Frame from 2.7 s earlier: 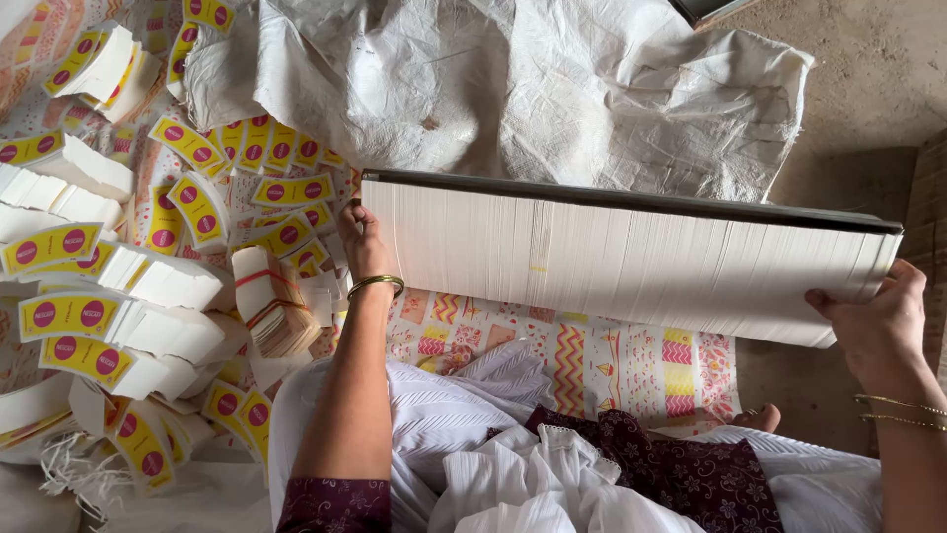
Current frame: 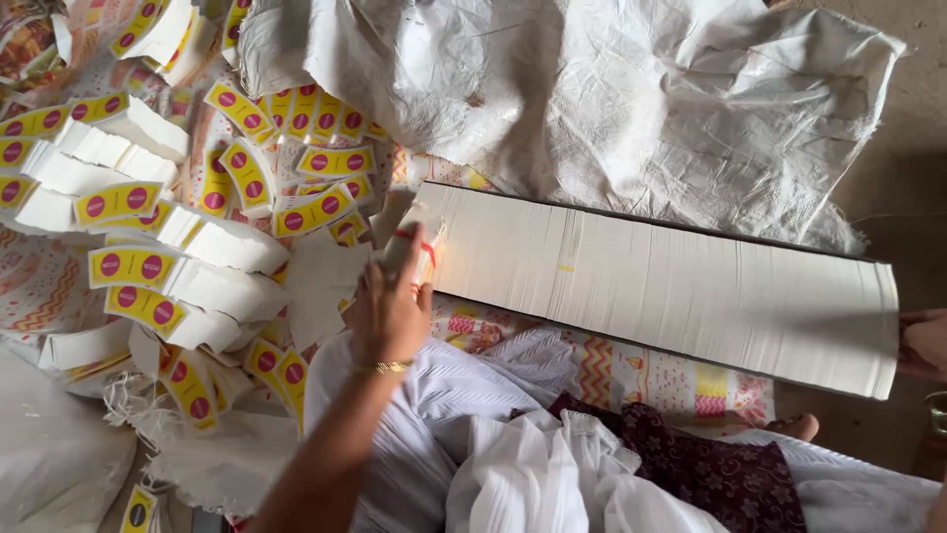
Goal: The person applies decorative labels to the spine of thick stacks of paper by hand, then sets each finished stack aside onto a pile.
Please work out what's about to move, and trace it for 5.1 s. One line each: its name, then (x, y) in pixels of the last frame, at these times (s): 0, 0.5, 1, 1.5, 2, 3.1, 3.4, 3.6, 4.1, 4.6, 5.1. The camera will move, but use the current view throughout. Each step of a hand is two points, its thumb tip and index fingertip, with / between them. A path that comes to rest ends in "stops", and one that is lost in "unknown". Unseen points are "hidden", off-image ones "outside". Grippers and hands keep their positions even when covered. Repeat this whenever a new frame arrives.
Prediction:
block of cards bound with red rubber bands: (414, 252) (393, 206) (229, 264) (391, 229) (428, 210) (642, 235) (711, 248) (799, 344) outside (919, 274) outside
left hand: (425, 288)/(414, 228) (406, 242)/(382, 177) (250, 268)/(195, 226) (392, 260)/(354, 208) (429, 242)/(408, 193) (646, 279)/(660, 223) (726, 294)/(728, 257) (783, 371)/(826, 341) (922, 318)/outside (913, 301)/(945, 258) (914, 374)/outside

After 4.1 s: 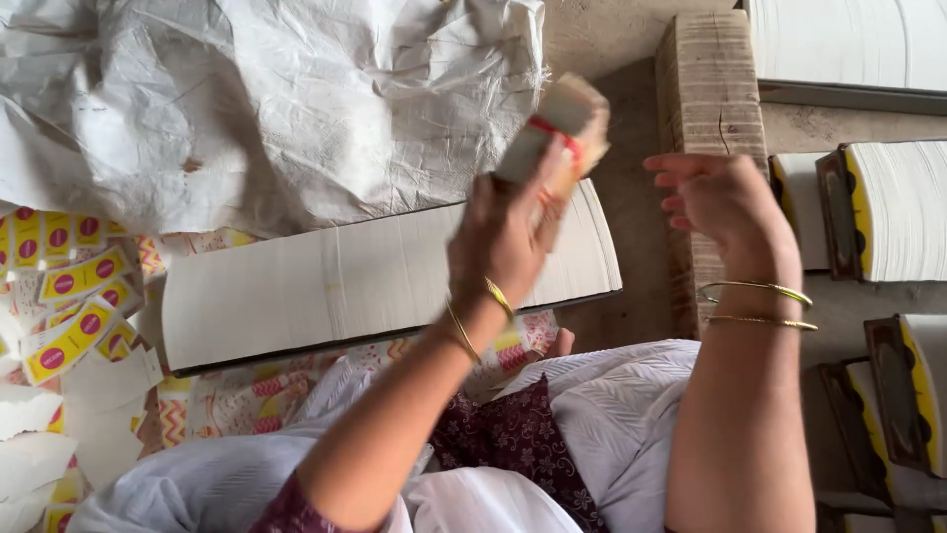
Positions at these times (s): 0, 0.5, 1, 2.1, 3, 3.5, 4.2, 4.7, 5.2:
long metal tray packed with white paper blanks: (392, 278) (392, 278) (392, 278) (399, 292) (369, 260) (430, 305) (359, 289) stops
block of cards bound with red rubber bands: (555, 145) (571, 170) (621, 195) (83, 404) stops
left hand: (558, 210)/(558, 163) (567, 196)/(569, 153) (576, 255)/(599, 208) (170, 330)/(114, 331) (113, 319)/(133, 318) (180, 329)/(161, 351) (270, 321)/(255, 303) (579, 226)/(544, 150) (591, 218)/(535, 152)
right hand: (683, 175)/(648, 163) (714, 149)/(689, 117) (740, 149)/(728, 94) (590, 182)/(592, 199) (636, 169)/(617, 177) unknown

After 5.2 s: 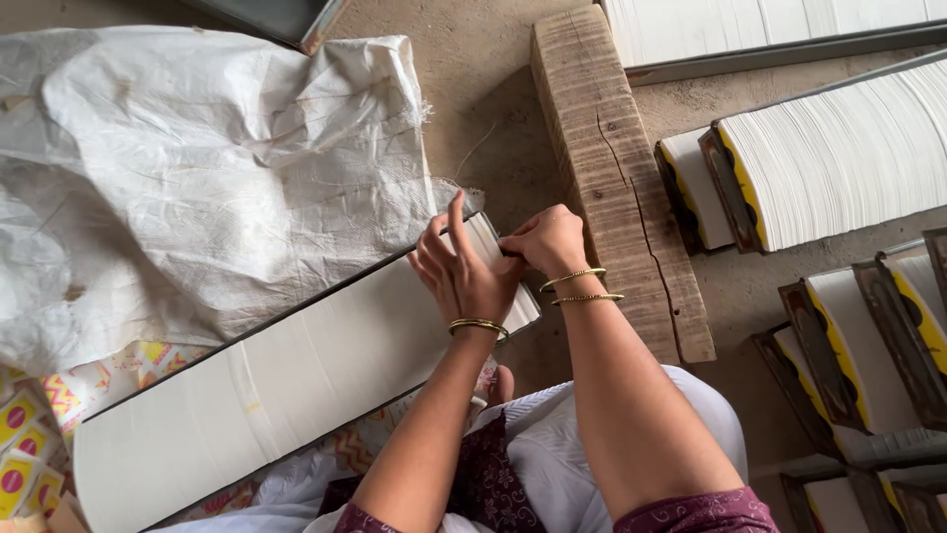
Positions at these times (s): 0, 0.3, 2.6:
left hand: (528, 250)/(454, 195) (516, 262)/(451, 198) outside

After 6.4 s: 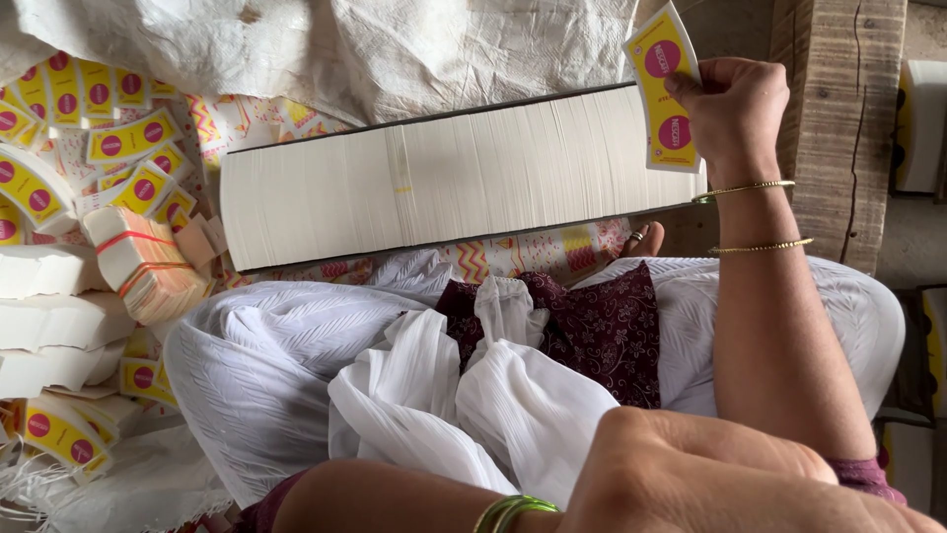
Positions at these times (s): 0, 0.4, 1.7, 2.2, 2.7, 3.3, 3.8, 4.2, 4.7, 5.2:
thin bunch of yellow and pink labels: (667, 92) (666, 94) (830, 80) (769, 109) (731, 130) (717, 115) (725, 124) (717, 125) (730, 120) (725, 122)
left hand: (796, 488)/(820, 486) (795, 522)/(827, 520) (673, 224)/(656, 250) (735, 112)/(718, 22) (746, 109)/(708, 8) (731, 108)/(718, 5) (731, 106)/(713, 1) (737, 100)/(713, 3) stops
right hand: (670, 76)/(683, 73) (668, 74)/(681, 70) (830, 63)/(857, 55) (769, 88)/(796, 82) (727, 102)/(738, 102) (719, 85)/(718, 87) (735, 155)/(738, 137) (728, 159)/(722, 149) (735, 102)/(732, 101) (727, 81)/(734, 71)

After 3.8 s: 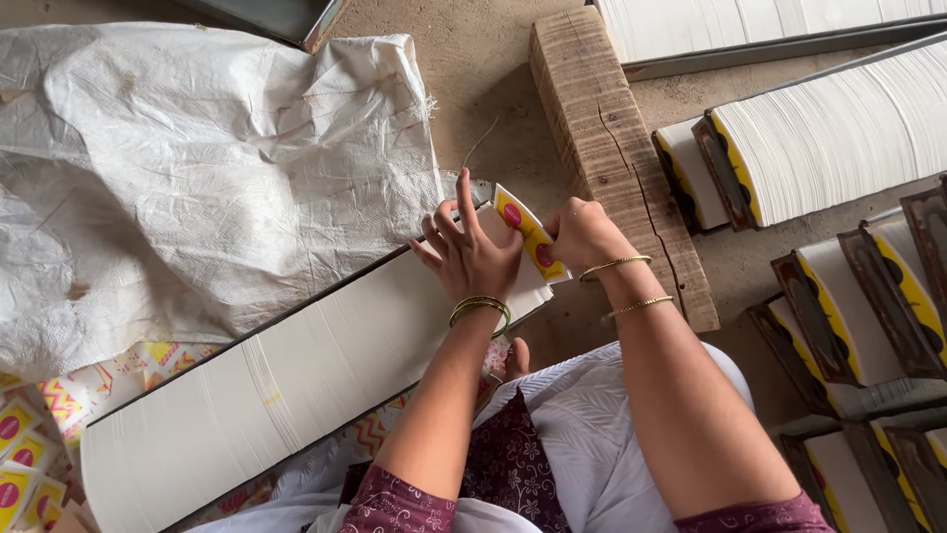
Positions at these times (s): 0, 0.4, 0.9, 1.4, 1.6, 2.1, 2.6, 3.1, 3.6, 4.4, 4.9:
right hand: (546, 258)/(544, 241) (545, 260)/(538, 252) (521, 224)/(522, 221) (510, 208)/(513, 198) (525, 223)/(529, 217) (551, 266)/(550, 257) (541, 266)/(544, 262) (545, 263)/(548, 258) (533, 243)/(535, 241) (510, 214)/(513, 206) (541, 259)/(547, 257)

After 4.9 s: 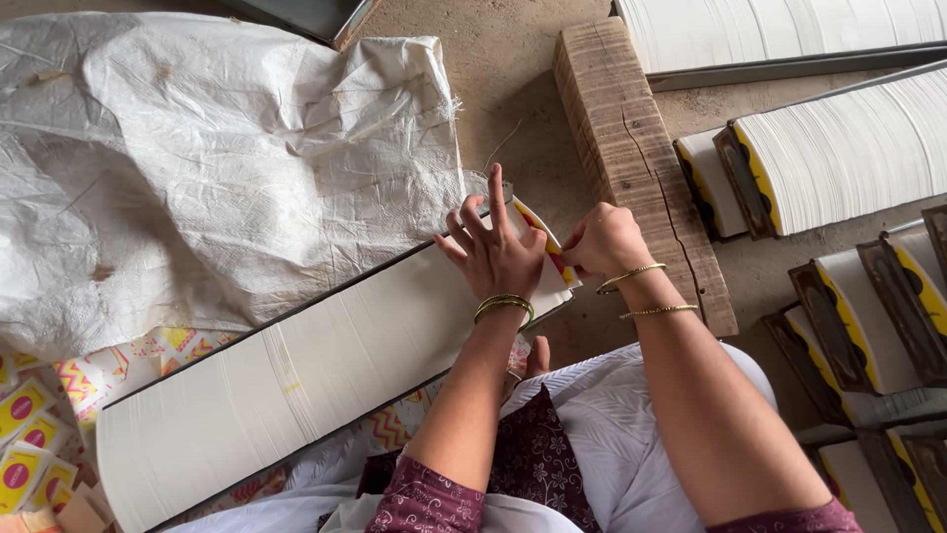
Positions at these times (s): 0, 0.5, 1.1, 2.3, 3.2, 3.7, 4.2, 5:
block of cards bound with red rubber bands: (30, 524) (30, 524) (30, 524) (30, 524) (30, 524) (30, 524) (65, 523) (550, 193)
left hand: (534, 232)/(493, 167) (531, 229)/(493, 167) (549, 216)/(496, 163) (529, 235)/(492, 168) (499, 245)/(482, 194) (140, 473)/(102, 449) (102, 520)/outside (554, 230)/(573, 191)
right hand: (562, 257)/(567, 256) (557, 255)/(565, 257) (530, 208)/(533, 203) (561, 259)/(566, 256) (539, 215)/(544, 211) (534, 229)/(539, 238) (566, 167)/(567, 173) (669, 107)/(647, 113)

